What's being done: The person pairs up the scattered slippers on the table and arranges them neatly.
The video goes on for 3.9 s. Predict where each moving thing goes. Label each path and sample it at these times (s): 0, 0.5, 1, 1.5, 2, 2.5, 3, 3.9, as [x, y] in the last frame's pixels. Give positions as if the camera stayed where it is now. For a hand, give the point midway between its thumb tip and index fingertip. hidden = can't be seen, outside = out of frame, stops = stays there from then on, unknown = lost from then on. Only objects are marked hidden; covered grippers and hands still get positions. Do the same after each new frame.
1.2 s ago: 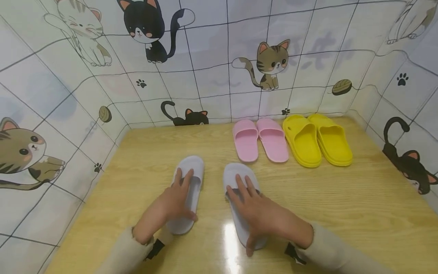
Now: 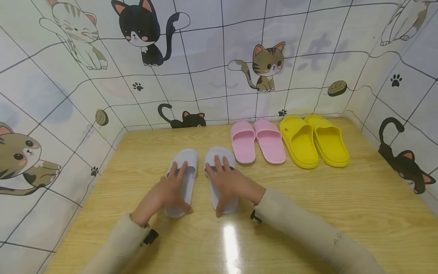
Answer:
light gray slipper: [181, 183] [179, 177] [178, 176] [178, 176] [178, 176] [178, 168] [182, 156] [189, 149]
light gray slipper: [222, 180] [217, 164] [217, 155] [217, 149] stops
left hand: [192, 185] [190, 180] [189, 178] [189, 178] [188, 178] [189, 170] [194, 158] [201, 149]
right hand: [213, 189] [209, 170] [209, 160] [209, 153] stops

